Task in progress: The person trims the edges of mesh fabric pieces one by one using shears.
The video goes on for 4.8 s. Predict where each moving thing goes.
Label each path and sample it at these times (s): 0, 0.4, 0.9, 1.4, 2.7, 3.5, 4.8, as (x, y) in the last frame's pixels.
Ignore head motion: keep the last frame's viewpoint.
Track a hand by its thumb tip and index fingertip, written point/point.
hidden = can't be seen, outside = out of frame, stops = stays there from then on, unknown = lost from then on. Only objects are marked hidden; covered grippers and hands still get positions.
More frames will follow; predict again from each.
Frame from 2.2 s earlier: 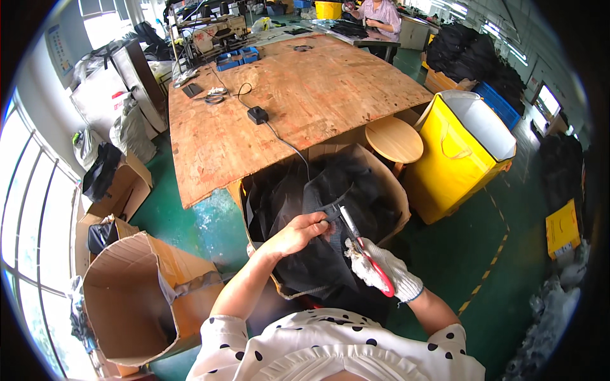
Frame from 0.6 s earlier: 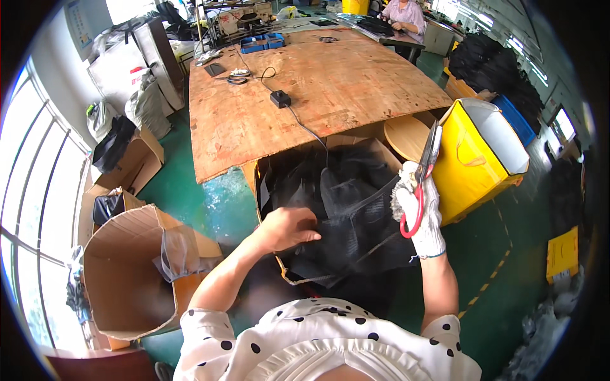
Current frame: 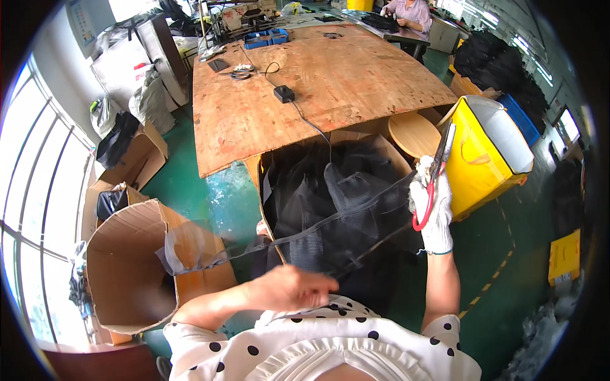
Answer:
red-handled shears: (435, 175) (433, 175) (418, 174) (407, 246) (362, 228) (409, 188) (425, 190)
black mesh fabric strip: (329, 238) (340, 232) (333, 234) (333, 221) (320, 226) (341, 231) (329, 235)
left hand: (322, 304)/(332, 288) (325, 224)/(327, 227) (314, 215)/(332, 218) (333, 198)/(351, 193) (322, 199)/(339, 192) (309, 233)/(306, 219) (304, 216)/(311, 223)
right hand: (439, 164)/(431, 164) (419, 179)/(420, 164) (422, 164)/(418, 168) (403, 233)/(401, 244) (363, 224)/(352, 232) (412, 176)/(406, 180) (414, 184)/(416, 178)

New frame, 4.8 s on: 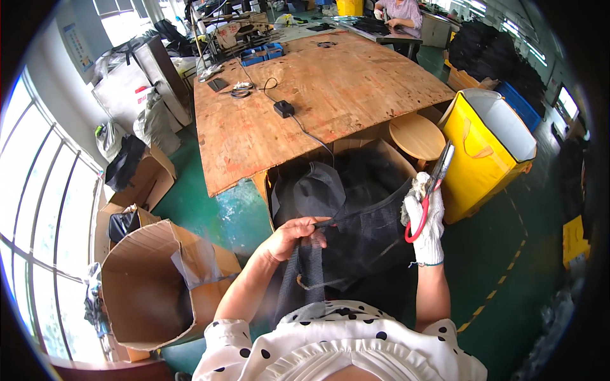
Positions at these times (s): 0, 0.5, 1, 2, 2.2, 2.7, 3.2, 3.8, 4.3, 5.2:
red-handled shears: (429, 190) (461, 216) (371, 255) (375, 236) (370, 240) (366, 238) (373, 216) (416, 178) (461, 180) (438, 185)
black mesh fabric strip: (338, 243) (313, 232) (328, 241) (328, 243) (328, 246) (328, 247) (338, 248) (351, 232) (369, 233) (378, 235)
left hand: (312, 227)/(320, 233) (307, 198)/(322, 193) (327, 209)/(337, 208) (327, 206)/(333, 208) (333, 211)/(335, 218) (336, 217)/(338, 225) (349, 214)/(346, 218) (301, 234)/(301, 233) (335, 210)/(337, 202) (339, 243)/(339, 238)
right hand: (418, 186)/(419, 180) (456, 208)/(450, 205) (370, 245)/(359, 257) (376, 225)/(361, 237) (370, 228)/(359, 240) (361, 235)/(355, 246) (361, 223)/(366, 208) (418, 166)/(417, 173) (447, 185)/(447, 166) (440, 178)/(434, 183)

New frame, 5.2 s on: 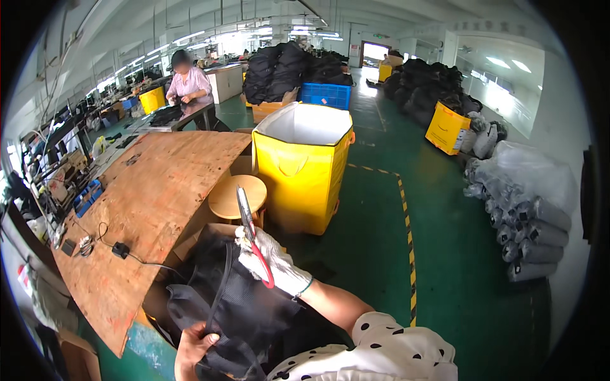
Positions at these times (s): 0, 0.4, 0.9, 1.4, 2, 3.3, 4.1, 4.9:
red-handled shears: (253, 238) (251, 245) (247, 246) (243, 250) (273, 284) (230, 326) (210, 284) (225, 243)
black mesh fabric strip: (238, 310) (236, 309) (237, 314) (233, 316) (202, 329) (207, 343) (218, 342) (217, 330)
left hand: (219, 335)/(218, 330) (203, 337)/(203, 334) (208, 340)/(207, 345) (185, 339)/(196, 340) (169, 327)/(179, 331) (193, 331)/(203, 325) (194, 307)/(191, 296) (202, 363)/(198, 361)
right hand: (249, 231)/(248, 239) (249, 237)/(245, 241) (242, 241)/(240, 248) (237, 244)/(236, 250) (265, 271)/(265, 282) (227, 323)/(227, 334) (206, 298)/(199, 282) (220, 229)/(220, 236)

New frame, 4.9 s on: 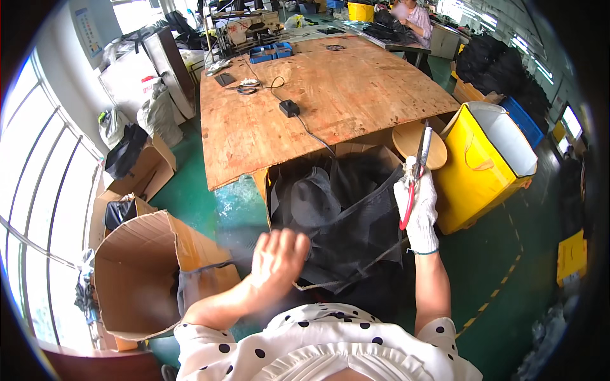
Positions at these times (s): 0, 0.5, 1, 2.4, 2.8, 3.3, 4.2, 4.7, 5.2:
red-handled shears: (416, 177) (421, 179) (416, 177) (368, 234) (385, 208) (423, 173) (412, 182) (408, 183) (418, 184)
black mesh fabric strip: (338, 238) (348, 235) (340, 236) (326, 244) (325, 231) (360, 222) (364, 230) (344, 233) (339, 233)
left hand: (301, 256)/(300, 252) (323, 236)/(317, 223) (308, 220)/(328, 221) (333, 206)/(342, 208) (327, 187)/(344, 181) (345, 214)/(337, 221) (321, 232)/(319, 233) (308, 220)/(307, 224) (316, 213)/(331, 217)
right hand: (421, 163)/(417, 168) (424, 170)/(418, 170) (409, 178)/(410, 166) (366, 226)/(356, 238) (381, 201)/(374, 212) (421, 165)/(417, 170) (419, 176)/(419, 194) (413, 176)/(410, 179) (423, 172)/(418, 179)

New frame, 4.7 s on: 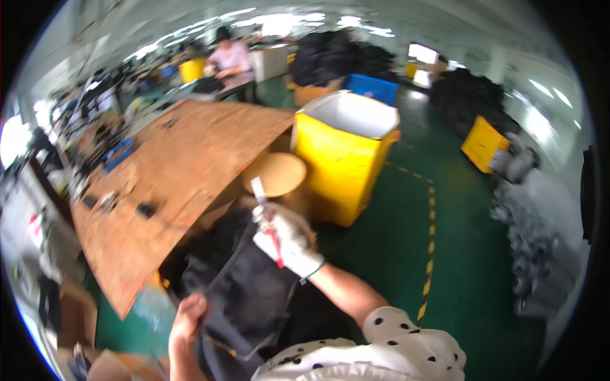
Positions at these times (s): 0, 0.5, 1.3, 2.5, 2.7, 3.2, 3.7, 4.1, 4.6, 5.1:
red-handled shears: (268, 223) (281, 216) (271, 299) (271, 277) (265, 288) (262, 287) (261, 265) (262, 223) (273, 209) (282, 205)
black mesh fabric strip: (238, 295) (238, 296) (222, 309) (232, 305) (232, 312) (234, 314) (239, 314) (242, 293) (233, 304) (240, 294)
left hand: (205, 300)/(208, 303) (206, 292)/(222, 287) (204, 273)/(216, 272) (213, 269)/(219, 278) (217, 276)/(224, 284) (225, 280)/(231, 286) (231, 272)/(235, 282) (225, 308)/(219, 302) outside/(258, 356) (221, 295)/(226, 297)
right hand: (268, 215)/(267, 219) (280, 203)/(278, 212) (264, 287)/(260, 303) (267, 268)/(259, 280) (261, 278)/(256, 294) (261, 285)/(256, 293) (249, 287)/(247, 264) (251, 221)/(258, 232) (269, 205)/(267, 212) (272, 221)/(269, 205)

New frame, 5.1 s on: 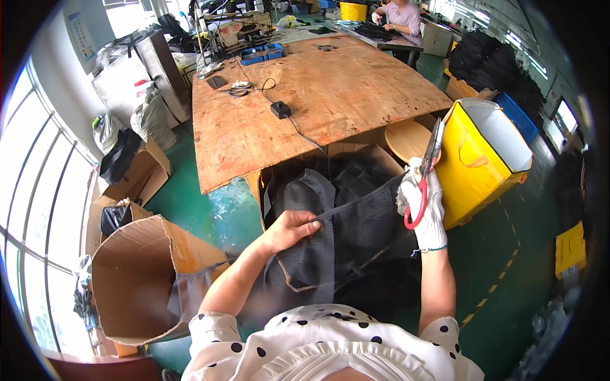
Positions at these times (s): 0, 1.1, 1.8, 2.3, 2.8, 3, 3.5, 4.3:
red-handled shears: (424, 173) (366, 252) (358, 231) (378, 206) (397, 193) (398, 191) (422, 179) (435, 195)
black mesh fabric strip: (338, 233) (317, 246) (319, 245) (339, 244) (338, 237) (327, 241) (349, 232) (303, 246)
left hand: (319, 225)/(320, 229) (312, 215)/(323, 214) (317, 212)/(330, 209) (347, 216)/(345, 213) (292, 252)/(282, 238) (293, 325)/(304, 300) (319, 229)/(317, 220) (299, 204)/(312, 206)
right hand: (407, 183)/(412, 167) (366, 239)/(356, 253) (358, 226)/(350, 239) (367, 206)/(368, 197) (406, 182)/(398, 185) (404, 176)/(403, 180) (403, 185)/(406, 175) (440, 176)/(438, 172)

